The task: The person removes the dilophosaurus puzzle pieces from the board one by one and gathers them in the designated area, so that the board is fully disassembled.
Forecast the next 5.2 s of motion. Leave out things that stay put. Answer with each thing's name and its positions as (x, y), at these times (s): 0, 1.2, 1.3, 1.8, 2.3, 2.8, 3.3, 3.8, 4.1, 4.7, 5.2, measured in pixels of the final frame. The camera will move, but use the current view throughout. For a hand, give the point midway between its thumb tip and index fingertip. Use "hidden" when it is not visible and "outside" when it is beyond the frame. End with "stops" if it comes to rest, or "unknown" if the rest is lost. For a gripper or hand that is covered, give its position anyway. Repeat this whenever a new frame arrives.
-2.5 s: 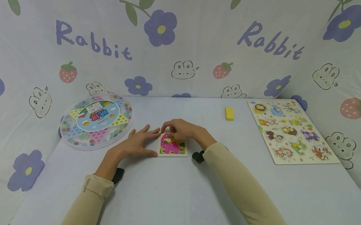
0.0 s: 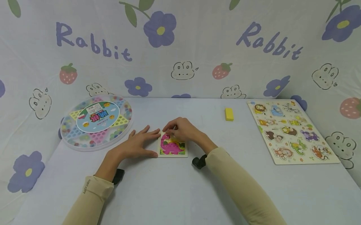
pink dinosaur head puzzle piece: (166, 136) (175, 134) (179, 134) (193, 135) (196, 137) stops
right hand: (170, 131) (180, 129) (183, 128) (196, 129) (199, 130) (199, 131) (199, 131) (199, 131) (196, 129) (176, 133) (175, 135)

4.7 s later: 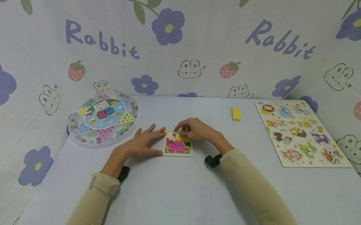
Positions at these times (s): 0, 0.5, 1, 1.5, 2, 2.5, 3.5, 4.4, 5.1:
cream puzzle piece with pink snout: (177, 134) (177, 134) (177, 135) (177, 136) (177, 136) (177, 135) (182, 134) (209, 135) (213, 137)
right hand: (181, 132) (181, 134) (181, 134) (180, 134) (182, 130) (182, 130) (188, 128) (211, 130) (215, 132)

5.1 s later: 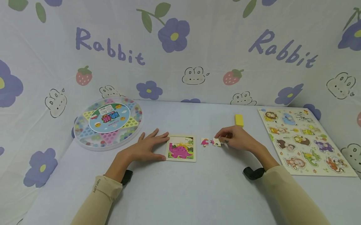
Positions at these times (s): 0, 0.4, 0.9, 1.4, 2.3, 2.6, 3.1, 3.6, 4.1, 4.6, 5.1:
right hand: (218, 137) (218, 137) (218, 137) (217, 137) (191, 141) (190, 142) (190, 142) (190, 142) (191, 140) (193, 136) (192, 136)

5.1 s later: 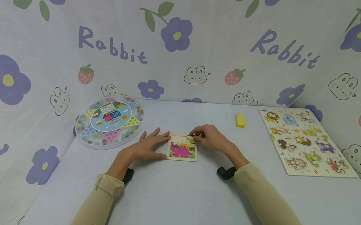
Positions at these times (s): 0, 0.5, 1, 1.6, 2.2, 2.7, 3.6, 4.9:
cream puzzle piece with green leaves: (190, 139) (191, 139) (199, 139) (220, 140) (229, 144) (229, 144) (228, 144) hidden
right hand: (193, 135) (195, 134) (203, 134) (222, 136) (230, 138) (229, 139) (229, 139) (199, 140)

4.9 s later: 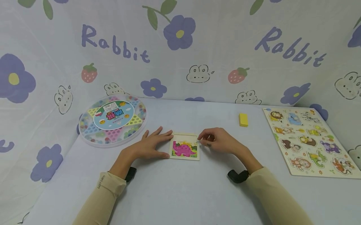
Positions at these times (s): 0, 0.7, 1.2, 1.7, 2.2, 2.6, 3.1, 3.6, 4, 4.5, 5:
pink dinosaur neck puzzle piece: (177, 146) (177, 146) (177, 146) (177, 146) (177, 146) (177, 145) (176, 144) (177, 145) (176, 144) (177, 144) (192, 143)
right hand: (201, 139) (186, 141) (185, 141) (185, 141) (184, 140) (183, 140) (182, 139) (181, 142) (181, 141) (183, 139) (197, 138)

